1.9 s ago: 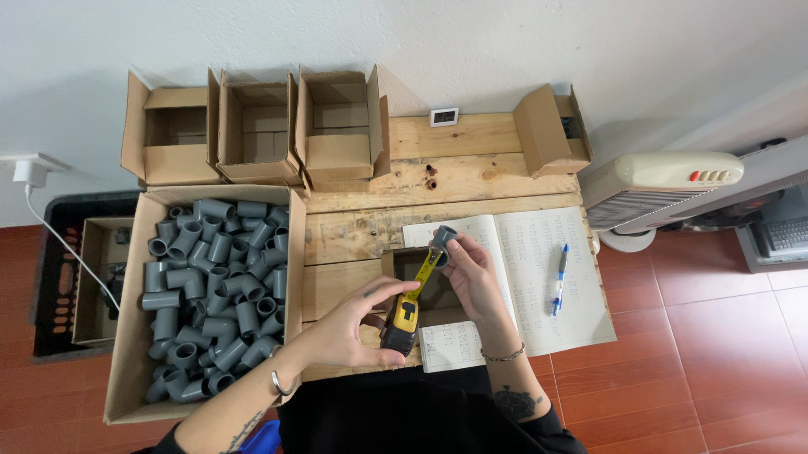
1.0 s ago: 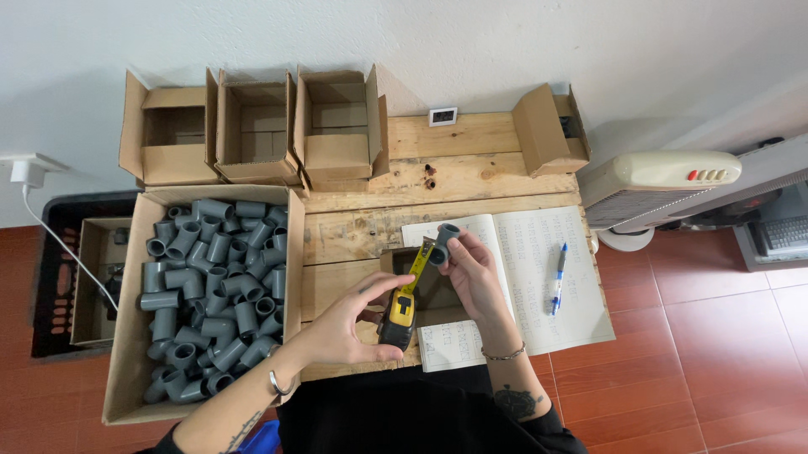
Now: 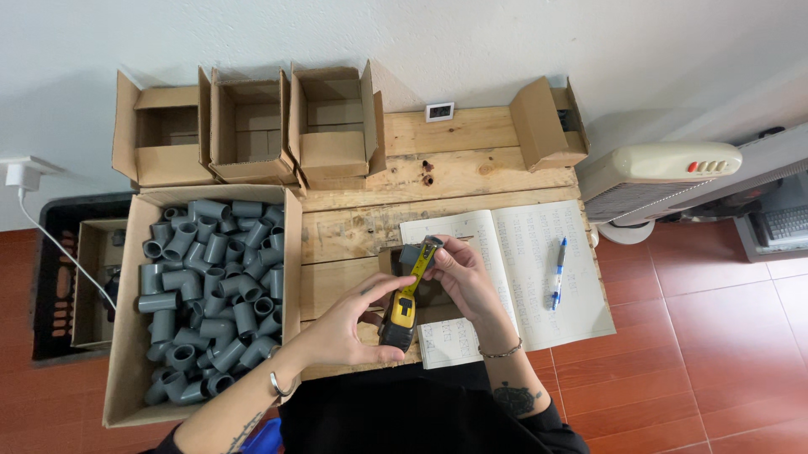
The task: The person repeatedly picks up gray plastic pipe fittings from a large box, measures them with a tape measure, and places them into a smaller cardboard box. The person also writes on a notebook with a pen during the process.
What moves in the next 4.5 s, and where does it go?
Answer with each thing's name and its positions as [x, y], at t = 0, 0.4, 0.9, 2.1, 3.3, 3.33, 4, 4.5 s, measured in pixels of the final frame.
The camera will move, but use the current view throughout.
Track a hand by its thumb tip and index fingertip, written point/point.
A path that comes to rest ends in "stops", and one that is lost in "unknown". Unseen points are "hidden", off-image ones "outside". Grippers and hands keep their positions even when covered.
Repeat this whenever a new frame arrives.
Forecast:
yellow and black tape measure: [399, 320] [399, 321] [399, 321] [375, 302] [374, 300] [374, 300] [370, 308] [368, 308]
left hand: [404, 365]/[411, 281] [404, 365]/[411, 281] [405, 364]/[412, 281] [389, 340]/[394, 264] [388, 335]/[396, 264] [388, 334]/[396, 263] [381, 346]/[398, 275] [380, 346]/[399, 277]
right hand: [437, 249]/[425, 242] [437, 250]/[426, 243] [437, 251]/[427, 243] [421, 263]/[428, 248] [422, 262]/[427, 248] [422, 262]/[427, 248] [452, 248]/[439, 263] [450, 249]/[440, 266]

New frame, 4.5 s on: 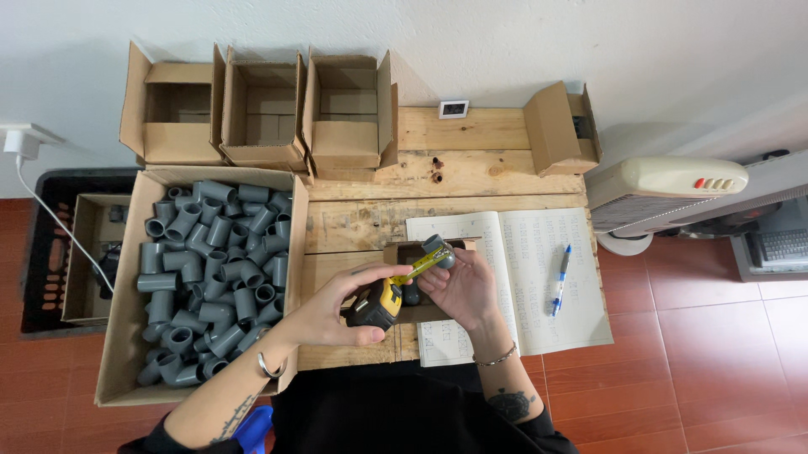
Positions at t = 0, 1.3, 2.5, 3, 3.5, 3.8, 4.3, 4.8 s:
yellow and black tape measure: [376, 304] [376, 306] [377, 308] [376, 308] [376, 308] [368, 283] [347, 280] [339, 275]
left hand: [386, 343]/[408, 275] [387, 343]/[408, 273] [388, 344]/[411, 276] [387, 343]/[411, 276] [387, 345]/[410, 277] [380, 319]/[394, 253] [354, 304]/[346, 275] [385, 284]/[391, 241]
right hand: [459, 250]/[447, 266] [459, 250]/[448, 267] [457, 248]/[439, 248] [454, 249]/[436, 249] [453, 249]/[434, 250] [453, 251]/[436, 240] [455, 263]/[446, 245] [442, 271]/[429, 259]

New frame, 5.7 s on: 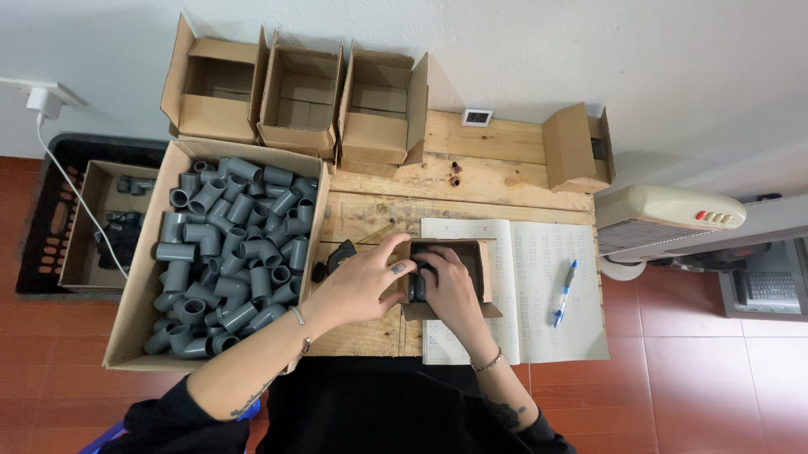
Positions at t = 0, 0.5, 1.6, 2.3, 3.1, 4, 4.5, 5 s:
blue and white pen: [564, 293] [564, 293] [571, 278] [638, 317] [647, 322] [554, 297] stops
left hand: [396, 298]/[410, 267] [399, 295]/[409, 268] [409, 304]/[417, 265] [406, 305]/[415, 266] [407, 307]/[417, 268] [413, 306]/[418, 269] [411, 293]/[413, 260] [293, 236]/[292, 217]
right hand: [425, 271]/[414, 257] [426, 272]/[438, 269] [561, 287]/[574, 286] [615, 299]/[613, 296] [624, 303]/[617, 307] [578, 298]/[560, 280] [570, 282]/[557, 271] [484, 267]/[472, 263]

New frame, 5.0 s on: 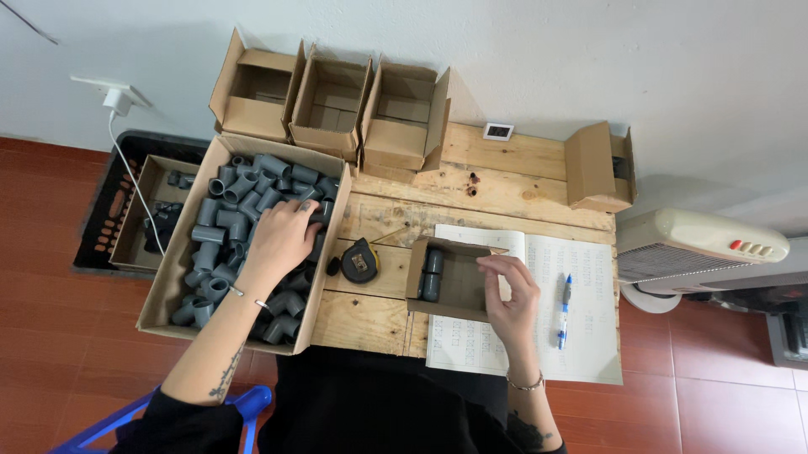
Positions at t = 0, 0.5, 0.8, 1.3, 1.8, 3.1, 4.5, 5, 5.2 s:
yellow and black tape measure: [359, 262] [359, 262] [359, 262] [363, 257] [412, 270] [405, 286] stops
gray plastic elbow fitting: [317, 217] [406, 239] [449, 257] [464, 258] [468, 251] stops
left hand: [315, 227]/[316, 210] [397, 257]/[396, 240] [417, 280]/[427, 242] [376, 279]/[370, 263] [420, 298]/[433, 250] [409, 315]/[429, 269] stops
right hand: [491, 268]/[478, 263] [434, 266]/[430, 243] [449, 257]/[444, 238] [463, 260]/[471, 250] [467, 255]/[476, 233] [455, 258]/[464, 235] [466, 253]/[466, 235] stops

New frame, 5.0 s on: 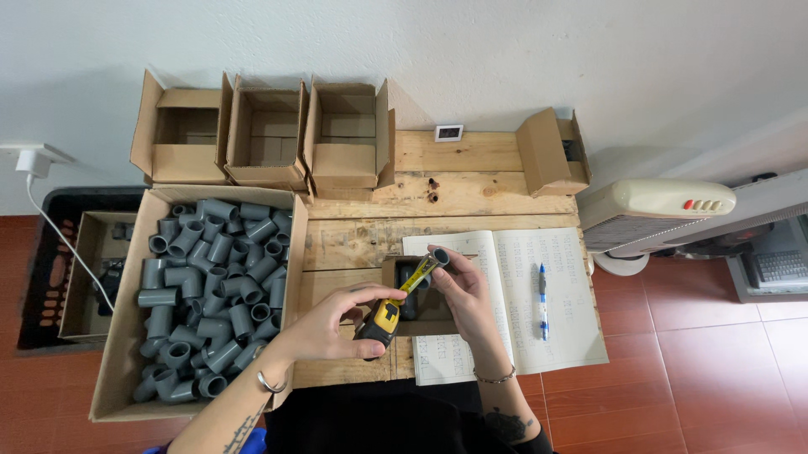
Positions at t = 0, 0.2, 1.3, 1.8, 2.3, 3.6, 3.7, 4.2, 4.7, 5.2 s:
yellow and black tape measure: [379, 323] [379, 324] [380, 327] [380, 329] [380, 328] [388, 328] [388, 328] [388, 328] [388, 326] [396, 321]
left hand: [387, 355]/[402, 297] [388, 355]/[403, 297] [386, 360]/[405, 301] [386, 360]/[404, 303] [386, 353]/[409, 306] [397, 356]/[417, 302] [397, 356]/[417, 301] [396, 356]/[417, 302] [395, 368]/[411, 294] [403, 370]/[410, 281]
right hand: [436, 269]/[433, 248] [436, 270]/[432, 250] [450, 264]/[438, 249] [450, 266]/[437, 250] [449, 266]/[440, 253] [438, 278]/[425, 263] [437, 278]/[424, 264] [438, 278]/[425, 264] [438, 273]/[426, 255] [431, 269]/[433, 255]

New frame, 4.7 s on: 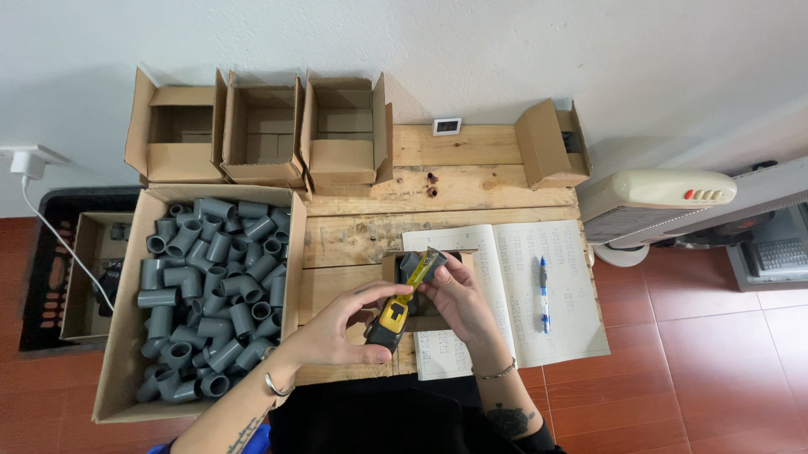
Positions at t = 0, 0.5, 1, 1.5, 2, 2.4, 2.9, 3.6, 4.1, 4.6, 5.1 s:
gray plastic elbow fitting: [423, 265] [428, 255] [429, 255] [430, 254] [430, 255] [429, 255] [438, 261] [438, 261] [437, 262] [423, 250] [420, 248]
left hand: [395, 365]/[410, 290] [403, 367]/[408, 277] [406, 363]/[411, 277] [404, 365]/[411, 277] [406, 363]/[411, 278] [403, 363]/[409, 273] [404, 367]/[421, 293] [404, 367]/[421, 293] [404, 366]/[421, 293] [404, 368]/[416, 281] [405, 370]/[416, 284]
right hand: [436, 268]/[425, 250] [430, 265]/[432, 250] [430, 264]/[435, 251] [429, 265]/[435, 250] [430, 265]/[436, 251] [447, 258]/[433, 248] [453, 254]/[430, 253] [454, 255]/[435, 253] [453, 254]/[435, 253] [447, 257]/[430, 242] [440, 259]/[428, 240]

